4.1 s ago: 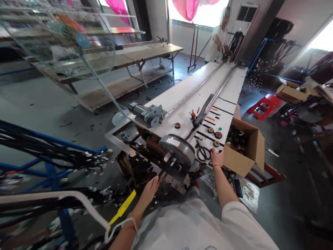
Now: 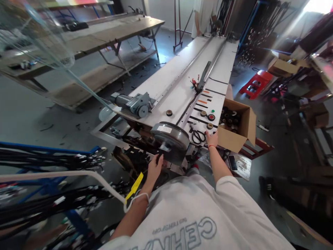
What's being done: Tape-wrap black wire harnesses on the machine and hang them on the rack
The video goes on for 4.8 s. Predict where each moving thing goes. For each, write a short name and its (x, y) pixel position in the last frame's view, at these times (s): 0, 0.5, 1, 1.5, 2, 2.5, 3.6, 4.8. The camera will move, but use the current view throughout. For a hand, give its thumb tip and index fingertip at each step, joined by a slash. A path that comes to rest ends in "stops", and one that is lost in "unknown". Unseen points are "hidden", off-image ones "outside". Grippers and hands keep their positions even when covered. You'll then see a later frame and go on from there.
black wire harness: (159, 157) (160, 154) (165, 148) (156, 143) (150, 145) (162, 149) (165, 156) (156, 149)
black-handled scissors: (196, 135) (196, 135) (196, 135) (196, 136) (166, 150) (196, 136) (193, 133) (193, 133)
left hand: (161, 156)/(162, 158) (156, 149)/(162, 152) (168, 145)/(167, 147) (160, 143)/(155, 144) (156, 141)/(147, 133) (162, 148)/(166, 145) (168, 154)/(167, 158) (152, 149)/(156, 154)
right hand: (207, 131)/(217, 131) (176, 113)/(176, 121) (153, 117)/(162, 125) (198, 142)/(198, 139) (160, 145)/(164, 162) (195, 141)/(199, 146) (209, 115)/(212, 112) (161, 149)/(166, 144)

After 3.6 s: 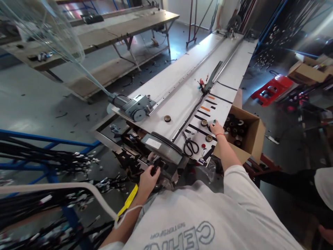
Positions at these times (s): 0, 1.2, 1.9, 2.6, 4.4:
black wire harness: (155, 169) (147, 160) (149, 162) hidden (145, 182)
left hand: (158, 168)/(157, 171) (140, 162)/(144, 167) (152, 164)/(152, 165) unknown
right hand: (211, 125)/(216, 122) (153, 159)/(159, 154) (146, 157)/(146, 158) (188, 145)/(189, 140) (205, 142)/(214, 144)

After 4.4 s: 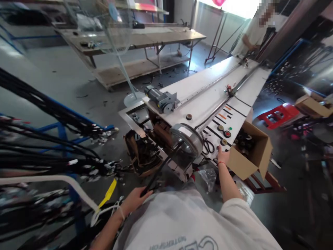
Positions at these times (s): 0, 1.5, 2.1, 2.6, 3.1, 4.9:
black wire harness: (161, 168) (159, 172) (166, 162) (168, 160) (154, 176) hidden
left hand: (152, 189)/(148, 196) (150, 187)/(147, 192) (165, 166)/(164, 172) (169, 164)/(168, 165) (144, 190)/(141, 194) unknown

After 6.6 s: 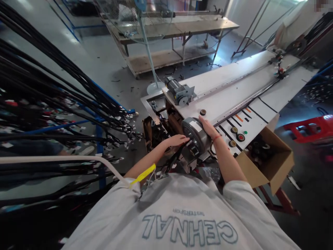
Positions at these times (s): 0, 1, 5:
black wire harness: (181, 147) (164, 143) hidden
left hand: (191, 140)/(187, 144) (178, 134)/(177, 134) unknown
right hand: (203, 119)/(198, 126) (192, 147)/(190, 164) unknown

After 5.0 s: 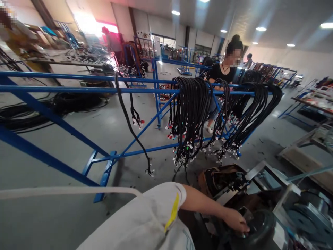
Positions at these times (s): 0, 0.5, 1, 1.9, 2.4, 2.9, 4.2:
black wire harness: hidden (192, 137) (120, 89) (117, 88) (117, 88) hidden hidden
black wire harness: hidden hidden hidden (150, 100) (179, 132) (272, 210) (238, 204)

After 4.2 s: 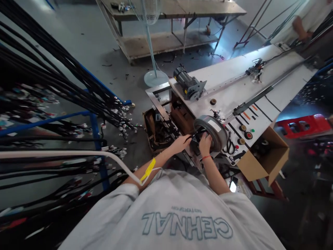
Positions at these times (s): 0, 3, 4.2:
sliding clamp with long gray lever: (251, 102) (224, 119) (233, 112)

